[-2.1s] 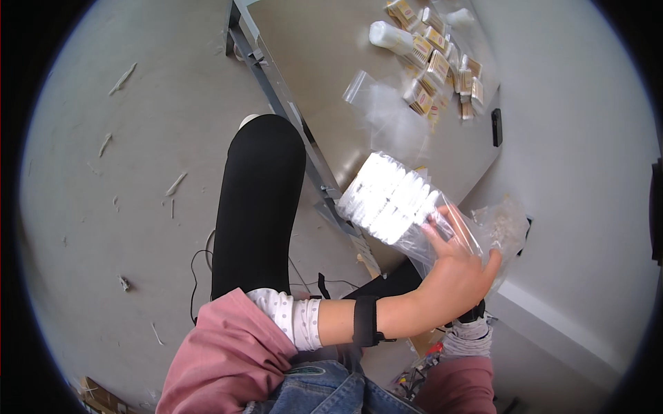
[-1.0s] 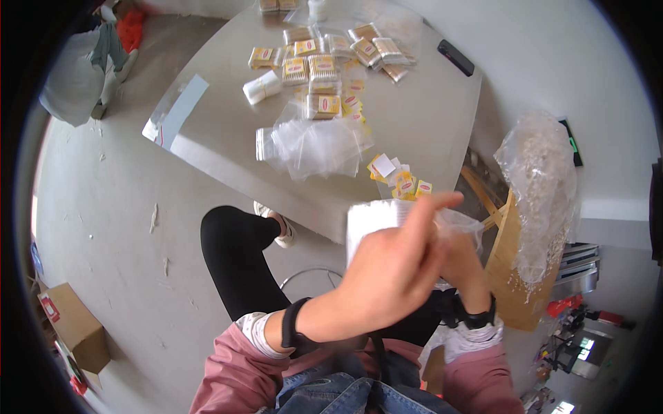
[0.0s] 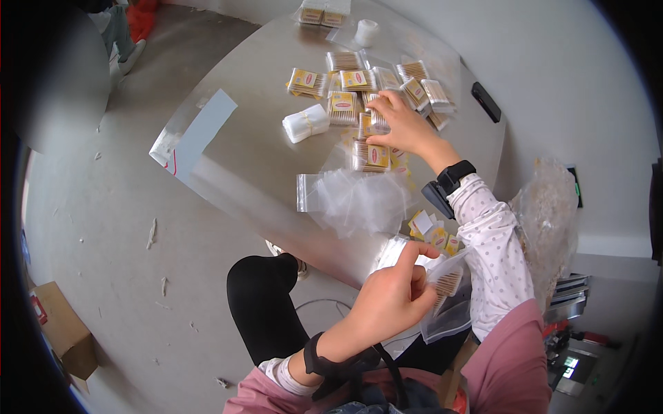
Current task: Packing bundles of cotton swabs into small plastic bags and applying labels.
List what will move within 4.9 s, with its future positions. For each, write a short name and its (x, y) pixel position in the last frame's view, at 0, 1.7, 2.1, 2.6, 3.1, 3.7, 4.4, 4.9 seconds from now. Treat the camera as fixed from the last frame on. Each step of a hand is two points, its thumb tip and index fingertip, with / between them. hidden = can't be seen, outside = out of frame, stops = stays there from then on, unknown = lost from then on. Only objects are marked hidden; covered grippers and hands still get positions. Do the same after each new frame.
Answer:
large clear zip bag of swab packs: (423, 277) (420, 285) (426, 286) (403, 303) (400, 301) (409, 301) (415, 299) (412, 294)
small cotton swab pack: (378, 111) (439, 290) (433, 285) hidden hidden hidden hidden hidden
small cotton swab pack: (371, 156) (371, 156) (371, 156) (371, 156) (371, 154) (446, 147) (439, 294) (434, 285)
left hand: (432, 288)/(431, 256) (489, 333)/(489, 321) (479, 343)/(455, 346) (451, 341)/(438, 347) (437, 344)/(423, 353) (442, 337)/(426, 348) (451, 345)/(438, 354) (455, 346)/(442, 352)
right hand: (377, 140)/(370, 108) (440, 297)/(444, 270) (428, 297)/(439, 276) (467, 325)/(461, 316) (376, 166)/(375, 144) (457, 161)/(451, 135) (448, 293)/(446, 269) (440, 304)/(446, 278)

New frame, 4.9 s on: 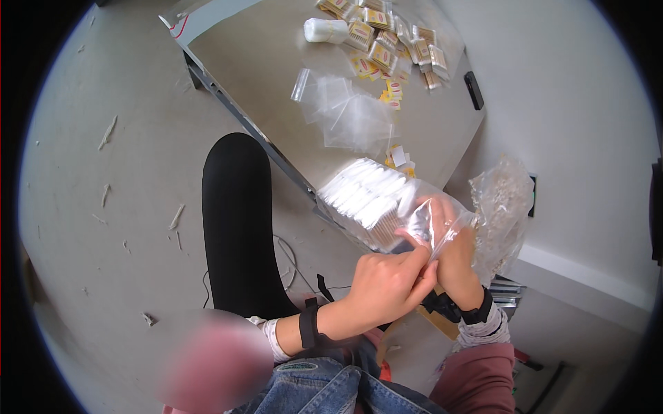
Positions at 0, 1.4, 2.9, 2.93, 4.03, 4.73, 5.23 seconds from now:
large clear zip bag of swab packs: (390, 205) (431, 221) (387, 193) (389, 194) (444, 213) (392, 205) (394, 206)
left hand: (434, 264)/(420, 269) (430, 263)/(439, 258) (352, 176)/(350, 156) (357, 176)/(355, 157) (427, 223)/(421, 212) (467, 247)/(465, 230) (433, 248)/(436, 246)
right hand: (411, 228)/(423, 200) (443, 235)/(450, 220) (440, 224)/(459, 216) (442, 223)/(461, 213) (427, 227)/(435, 217) (404, 215)/(420, 197) (483, 120)/(477, 108)

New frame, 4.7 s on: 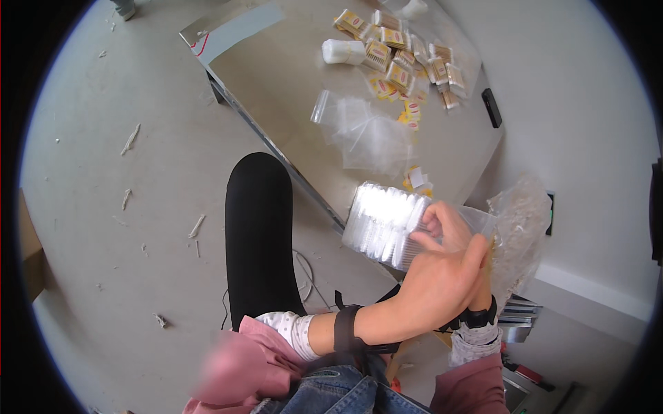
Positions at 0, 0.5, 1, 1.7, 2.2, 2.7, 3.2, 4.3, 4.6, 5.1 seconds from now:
large clear zip bag of swab packs: (406, 228) (407, 230) (398, 222) (448, 222) (440, 220) (416, 216) (400, 214) (407, 209) (407, 212) (397, 204)
small cotton swab pack: (400, 78) (400, 78) (403, 80) (535, 252) (484, 300) (450, 244) (420, 230) (420, 215) hidden hidden
left hand: (477, 270)/(475, 254) (442, 272)/(446, 269) (454, 276)/(457, 270) (460, 248)/(467, 252) (433, 247)/(441, 241) (452, 259)/(474, 233) (464, 273)/(482, 237) (442, 251)/(425, 254) (434, 263)/(418, 267) (432, 258)/(415, 263)
right hand: (418, 237)/(434, 219) (495, 144)/(490, 131) (394, 93)/(406, 76) (528, 258)/(547, 248) (479, 317)/(495, 320) (466, 254)/(471, 226) (446, 261)/(452, 233) (432, 239)/(437, 229) (436, 99)/(439, 76) (372, 85)/(377, 47)

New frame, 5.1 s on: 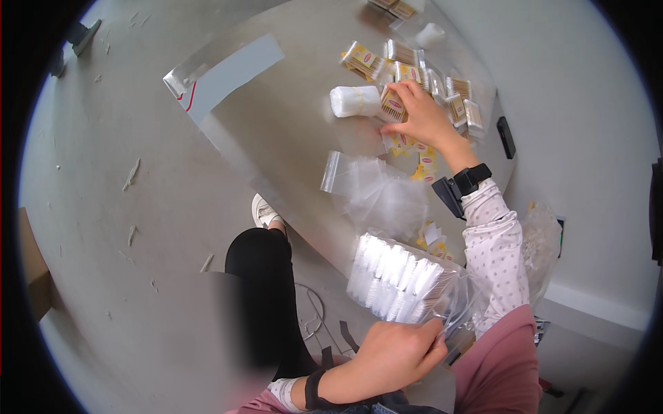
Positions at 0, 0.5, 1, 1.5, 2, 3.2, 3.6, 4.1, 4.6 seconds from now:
large clear zip bag of swab packs: (412, 284) (410, 282) (419, 292) (415, 294) (417, 290) (418, 277) (414, 282) (428, 298) (415, 287)
small cotton swab pack: (394, 103) (397, 108) (521, 199) (448, 291) (441, 281) hidden hidden hidden hidden
small cotton swab pack: (410, 75) (410, 75) (410, 75) (410, 75) (410, 75) (407, 77) (434, 82) (474, 316) (444, 302)
left hand: (443, 337)/(426, 340) (442, 336)/(425, 337) (448, 343)/(431, 344) (459, 337)/(449, 339) (467, 339)/(456, 340) (448, 330)/(438, 334) (449, 330)/(439, 334) (451, 332)/(443, 333) (466, 339)/(458, 338)
right hand: (385, 132)/(390, 87) (398, 125)/(388, 87) (516, 219)/(523, 184) (460, 303)/(456, 282) (455, 287)/(459, 267) (400, 88)/(415, 61) (443, 98)/(445, 79) (479, 321)/(472, 311) (459, 307)/(462, 274)

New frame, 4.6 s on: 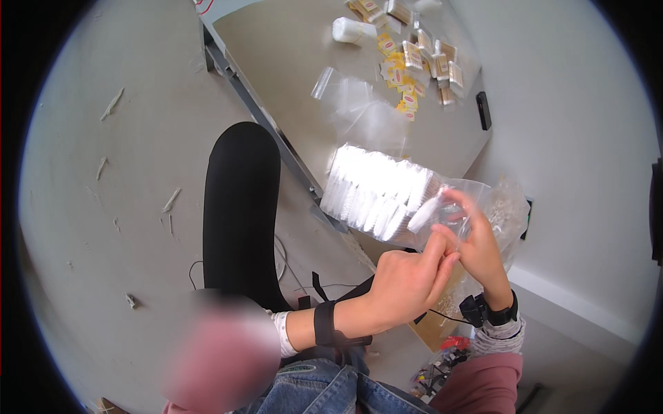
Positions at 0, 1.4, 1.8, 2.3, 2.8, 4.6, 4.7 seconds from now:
small cotton swab pack: (427, 212) (400, 223) hidden hidden hidden hidden hidden
small cotton swab pack: (412, 56) (412, 56) (412, 56) (407, 57) (512, 137) (425, 214) (430, 210)
left hand: (451, 254)/(443, 252) (458, 254)/(446, 241) (445, 248)/(433, 246) (440, 247)/(429, 247) (437, 248)/(426, 248) (445, 252)/(438, 248) (449, 255)/(440, 248)
right hand: (440, 228)/(443, 191) (433, 230)/(428, 213) (498, 158)/(487, 145) (397, 64)/(414, 58) (510, 155)/(511, 127) (431, 242)/(439, 220) (436, 233)/(444, 212)

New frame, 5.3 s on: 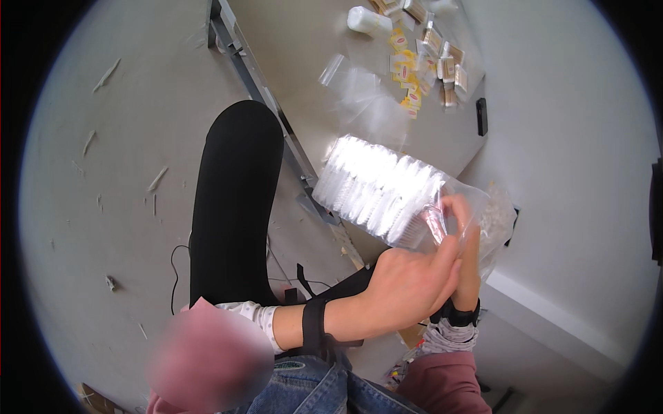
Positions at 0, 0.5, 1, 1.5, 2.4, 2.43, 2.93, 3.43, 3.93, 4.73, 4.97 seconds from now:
left hand: (455, 263)/(444, 256) (445, 258)/(438, 240) (321, 191)/(321, 183) (336, 195)/(329, 183) (358, 217)/(327, 190) (358, 218)/(327, 190) (358, 216)/(324, 187) (364, 220)/(320, 186) (370, 228)/(321, 190) (374, 228)/(330, 181) (371, 227)/(330, 181)
right hand: (427, 219)/(438, 211) (419, 230)/(431, 225) (426, 236)/(438, 223) (427, 235)/(439, 221) (431, 236)/(442, 223) (431, 235)/(442, 222) (427, 235)/(439, 223) (425, 235)/(437, 222) (428, 235)/(439, 223) (418, 232)/(430, 219) (417, 231)/(430, 220)

